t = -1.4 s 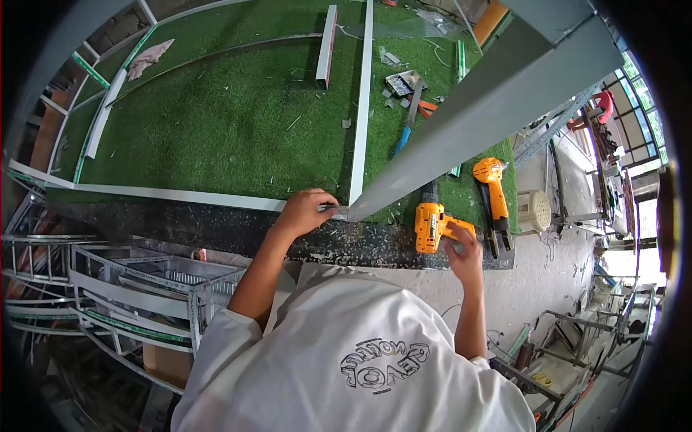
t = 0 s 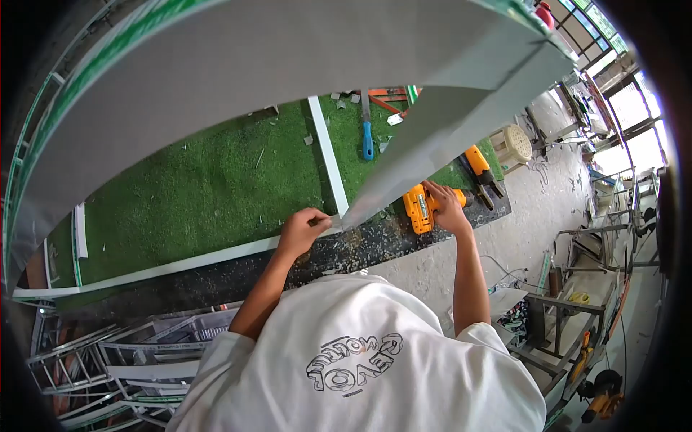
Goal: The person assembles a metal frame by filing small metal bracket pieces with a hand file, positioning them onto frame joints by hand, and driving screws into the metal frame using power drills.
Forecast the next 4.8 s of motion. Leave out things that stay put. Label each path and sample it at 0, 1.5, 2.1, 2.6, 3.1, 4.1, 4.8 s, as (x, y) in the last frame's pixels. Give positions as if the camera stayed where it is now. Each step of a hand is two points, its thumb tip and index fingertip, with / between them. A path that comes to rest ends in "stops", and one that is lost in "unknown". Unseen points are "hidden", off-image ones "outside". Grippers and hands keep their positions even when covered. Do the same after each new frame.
hand file with blue handle: (367, 123) (503, 206) (495, 205) (472, 216) (455, 188) (347, 168) (347, 168)
small metal angle bracket: (328, 225) (481, 202) (466, 187) (495, 184) (476, 232) (332, 228) (329, 225)
left hand: (328, 224)/(328, 218) (482, 200)/(481, 185) (471, 189)/(473, 184) (487, 194)/(485, 166) (471, 236)/(470, 219) (331, 227)/(327, 221) (327, 227)/(324, 221)
right hand: (440, 210)/(425, 181) (520, 259)/(524, 223) (527, 259)/(536, 222) (499, 257)/(495, 235) (491, 224)/(481, 198) (443, 217)/(432, 188) (430, 214)/(430, 182)

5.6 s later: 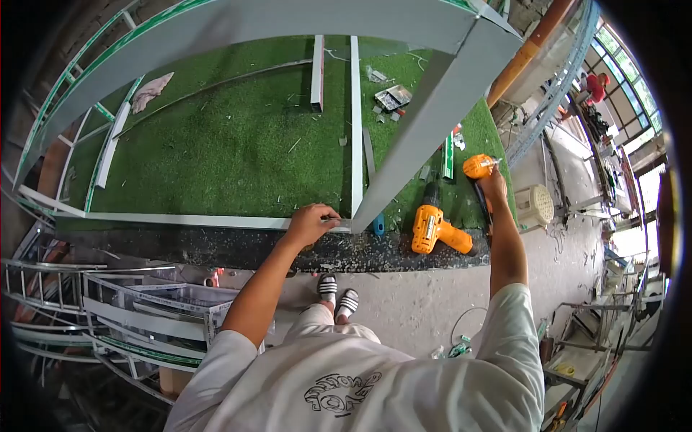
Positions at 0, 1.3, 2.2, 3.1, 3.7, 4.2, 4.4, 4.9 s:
orange cordless drill with drill bit: (480, 167) (477, 195) (479, 276) (344, 227) (344, 219) (348, 220) stops
right hand: (482, 178)/(495, 163) (473, 211)/(464, 202) (460, 290)/(470, 271) (342, 253)/(348, 230) stops

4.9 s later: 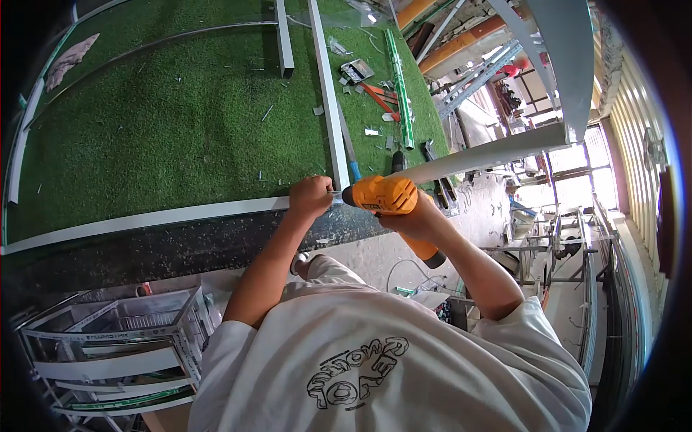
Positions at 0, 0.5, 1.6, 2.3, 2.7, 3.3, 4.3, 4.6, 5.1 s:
orange cordless drill with screwdriver bit: (399, 163) (399, 163) (399, 163) (399, 163) (435, 180) (474, 188) (496, 265) (479, 291) (479, 288)
orange cordless drill with drill bit: (384, 195) (384, 194) (383, 193) (432, 176) (425, 170) stops
left hand: (328, 194)/(327, 193) (325, 195)/(328, 195) (331, 196)/(329, 195) (334, 191)/(327, 187) (391, 218)/(383, 211) (368, 128)/(360, 125) (423, 208)/(424, 216) (346, 188)/(344, 181) (328, 186)/(324, 178)
right hand: (383, 220)/(383, 201) (384, 218)/(381, 198) (392, 220)/(388, 197) (443, 192)/(450, 165) (418, 196)/(417, 172) (458, 208)/(451, 172) (443, 288)/(448, 271) (423, 311)/(427, 300) (423, 312)/(424, 299)

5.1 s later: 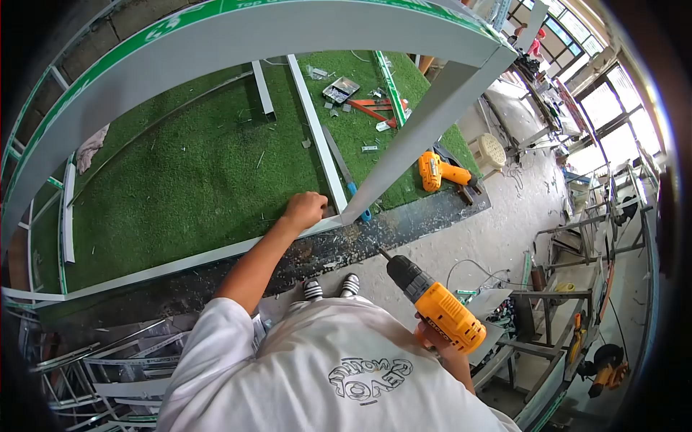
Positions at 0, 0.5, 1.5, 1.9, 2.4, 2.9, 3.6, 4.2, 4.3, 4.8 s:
orange cordless drill with screwdriver bit: (441, 310) (396, 250) (336, 224) (335, 219) (333, 222) (328, 227) (358, 224) (356, 254) (363, 250) (342, 235)
left hand: (326, 213)/(321, 206) (326, 221)/(326, 213) (328, 221)/(325, 216) (325, 221)/(325, 218) (327, 222)/(325, 216) (323, 221)/(325, 218) (333, 231)/(329, 222) (353, 233)/(341, 208) (334, 224)/(329, 216) (328, 217)/(326, 212)
right hand: (418, 329)/(421, 315) (391, 277)/(397, 250) (361, 243)/(364, 227) (364, 244)/(362, 220) (364, 240)/(360, 217) (364, 241)/(358, 220) (366, 239)/(363, 228) (372, 244)/(364, 229) (376, 240)/(366, 226) (367, 241)/(361, 236)

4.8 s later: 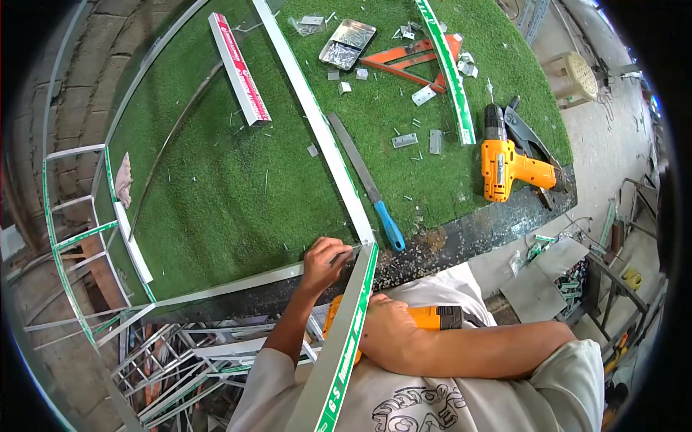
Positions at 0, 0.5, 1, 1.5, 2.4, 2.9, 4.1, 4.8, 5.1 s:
orange cordless drill with screwdriver bit: (339, 324) (347, 344) (322, 327) (343, 298) (347, 305) (352, 301) (341, 311) (347, 294) (341, 304)
left hand: (350, 254)/(347, 249) (350, 256)/(349, 250) (338, 267)/(339, 255) (346, 255)/(344, 246) (340, 260)/(343, 255) stops
right hand: (364, 335)/(365, 317) (363, 330)/(363, 317) (355, 326)/(351, 313) (359, 325)/(361, 302) (356, 329)/(346, 297) (358, 322)/(356, 295) (344, 328)/(344, 305) (355, 320)/(360, 294) (353, 328)/(363, 310)

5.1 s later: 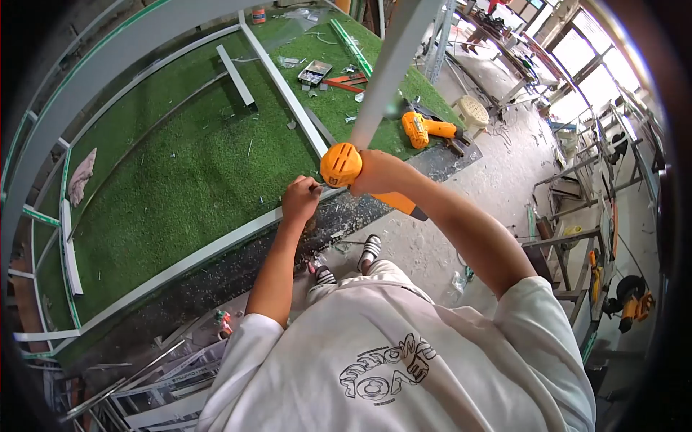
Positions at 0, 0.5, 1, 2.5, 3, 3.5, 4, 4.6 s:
orange cordless drill with screwdriver bit: (342, 166) (439, 226) (399, 160) (407, 173) (351, 169) (345, 168) stops
left hand: (321, 189)/(316, 189) (333, 188)/(332, 177) (332, 193)/(322, 182) stops
right hand: (356, 192)/(359, 179) (435, 244)/(432, 224) (412, 162)/(400, 142) (400, 197)/(394, 164) (351, 190)/(352, 175) (345, 191)/(345, 175) (341, 190)/(342, 176) (348, 191)/(343, 173)

